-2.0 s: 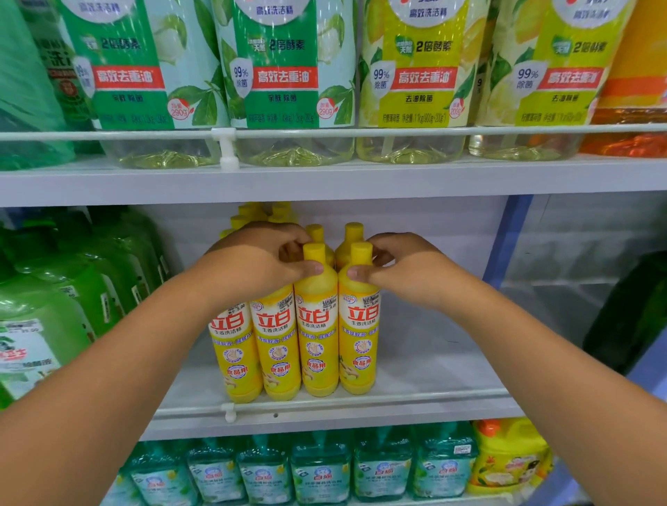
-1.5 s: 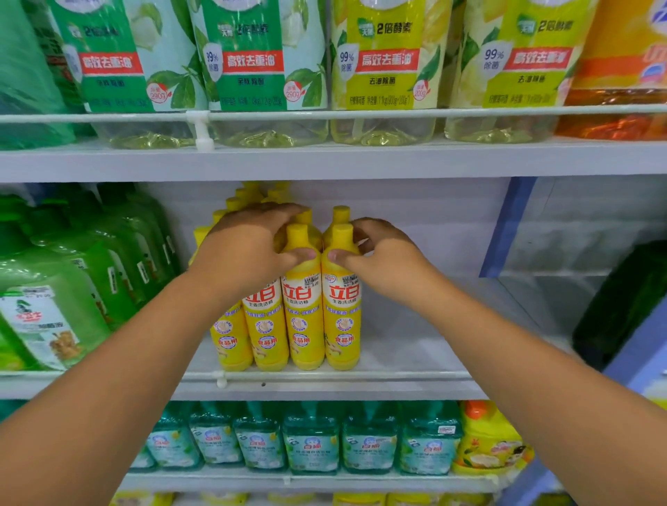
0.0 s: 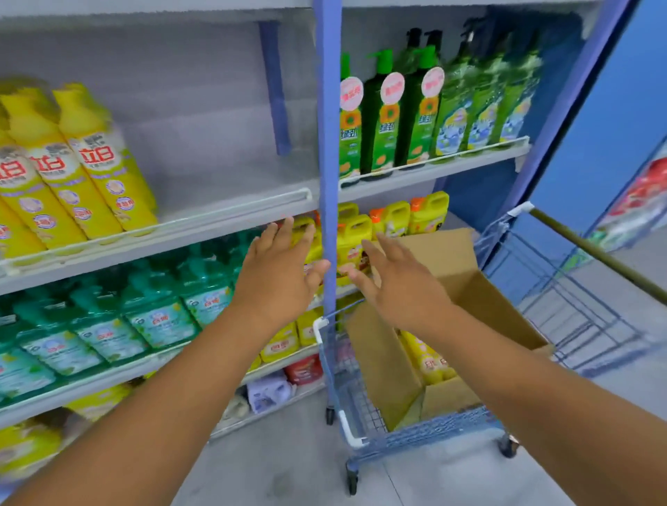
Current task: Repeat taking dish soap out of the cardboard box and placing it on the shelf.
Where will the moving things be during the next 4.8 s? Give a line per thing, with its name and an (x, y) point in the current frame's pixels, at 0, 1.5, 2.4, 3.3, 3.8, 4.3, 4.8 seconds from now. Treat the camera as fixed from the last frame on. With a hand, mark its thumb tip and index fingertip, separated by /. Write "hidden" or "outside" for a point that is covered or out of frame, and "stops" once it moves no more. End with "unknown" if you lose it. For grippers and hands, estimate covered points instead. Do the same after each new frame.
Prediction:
yellow dish soap bottle: hidden (425, 317) (407, 355) (441, 296) (448, 274) (299, 306) (97, 325)
yellow dish soap bottle: hidden (442, 318) (427, 343) (463, 296) (483, 250) (345, 269) (174, 280)
left hand: (325, 261)/(309, 224) (445, 325)/(423, 313) (423, 355)/(408, 369) (447, 296)/(448, 314) (476, 272)/(443, 291) (328, 315)/(299, 325) (95, 334)/(113, 332)
right hand: (350, 271)/(365, 237) (453, 325)/(452, 314) (423, 352)/(428, 371) (466, 298)/(461, 317) (487, 255)/(477, 271) (352, 279)/(345, 289) (174, 285)/(173, 304)

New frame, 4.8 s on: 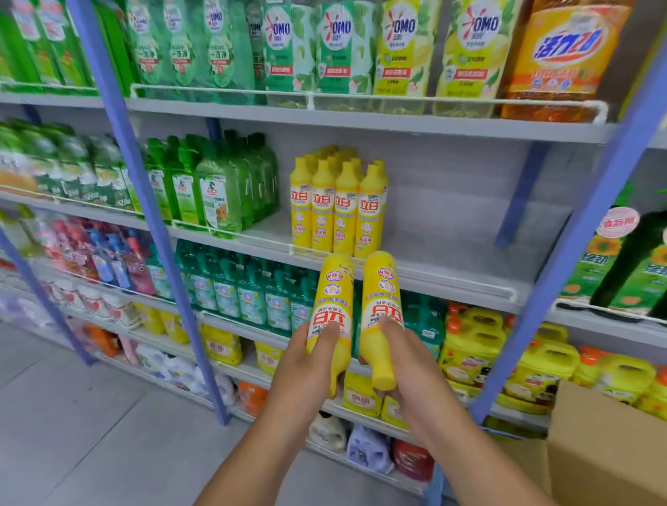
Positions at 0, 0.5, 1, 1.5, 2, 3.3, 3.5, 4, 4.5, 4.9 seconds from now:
yellow dish soap bottle: (331, 315) (331, 270) (316, 255) (306, 241) (316, 233) (332, 208) (337, 208) (342, 203) stops
yellow dish soap bottle: (381, 313) (365, 271) (344, 261) (327, 248) (339, 242) (353, 206) (356, 206) (361, 202) stops
left hand: (332, 320)/(336, 324) (327, 268)/(332, 275) (312, 249)/(315, 250) (304, 236)/(308, 238) (314, 223)/(318, 228) (343, 165)/(330, 181) (357, 158)/(343, 172) (354, 165)/(353, 161) (350, 167)/(354, 162) (354, 170)/(347, 168)
right hand: (380, 316)/(370, 327) (364, 269)/(360, 277) (342, 260)/(342, 267) (331, 252)/(327, 261) (342, 245)/(337, 255) (357, 175)/(369, 188) (358, 174)/(369, 189) (360, 169)/(378, 179) (364, 173)/(375, 176) (360, 175)/(373, 175)

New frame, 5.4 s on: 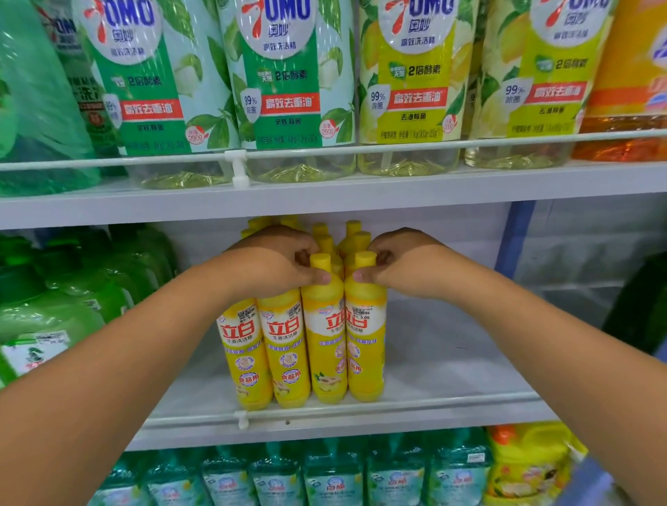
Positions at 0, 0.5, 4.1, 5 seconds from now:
left hand: (334, 276)/(321, 265) (336, 271)/(326, 262) (318, 229)/(320, 216) (295, 354)/(217, 304)
right hand: (350, 275)/(368, 274) (351, 275)/(363, 270) (366, 221)/(369, 223) (350, 339)/(368, 310)

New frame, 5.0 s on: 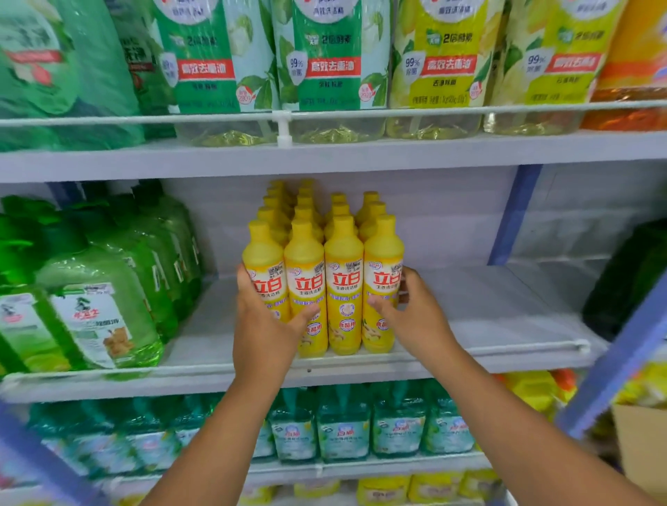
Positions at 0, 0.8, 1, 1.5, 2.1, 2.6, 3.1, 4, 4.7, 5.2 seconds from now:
left hand: (320, 306)/(248, 261) (297, 343)/(264, 307) (334, 373)/(310, 324) outside/(650, 471) outside outside outside outside outside outside
right hand: (368, 295)/(383, 270) (372, 339)/(389, 310) (414, 369)/(437, 331) outside outside outside outside outside outside outside

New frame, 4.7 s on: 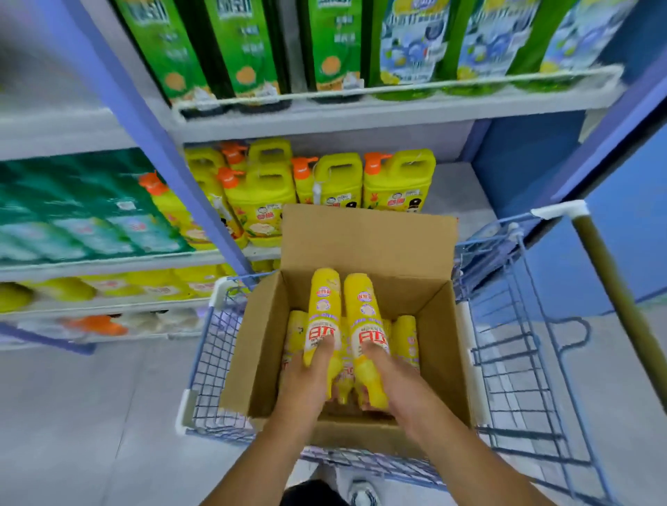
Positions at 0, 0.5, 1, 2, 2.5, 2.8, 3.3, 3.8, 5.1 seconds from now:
yellow dish soap bottle: (323, 326) (168, 330) outside outside outside outside outside outside outside
yellow dish soap bottle: (366, 332) (246, 324) outside outside outside outside outside outside outside
left hand: (332, 328)/(332, 349) (143, 372)/(192, 392) outside outside outside outside outside outside outside
right hand: (361, 338)/(353, 358) (221, 361)/(231, 383) outside outside outside outside outside outside outside

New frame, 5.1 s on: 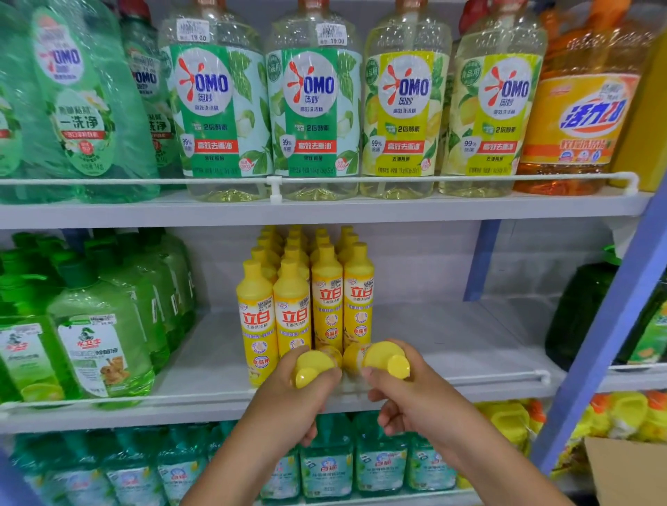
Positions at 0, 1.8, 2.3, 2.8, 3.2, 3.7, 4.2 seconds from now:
yellow dish soap bottle: (327, 299) hidden hidden hidden hidden (327, 252) (327, 252)
yellow dish soap bottle: (359, 297) (354, 262) (350, 263) stops
yellow dish soap bottle: (316, 367) (331, 324) stops
yellow dish soap bottle: (379, 359) (364, 321) stops
right hand: (361, 365)/(372, 343) (358, 249)/(364, 249) (351, 257)/(346, 258) (353, 265)/(362, 266) (352, 268)/(356, 269) (348, 271)/(357, 272) (351, 275)/(356, 275)

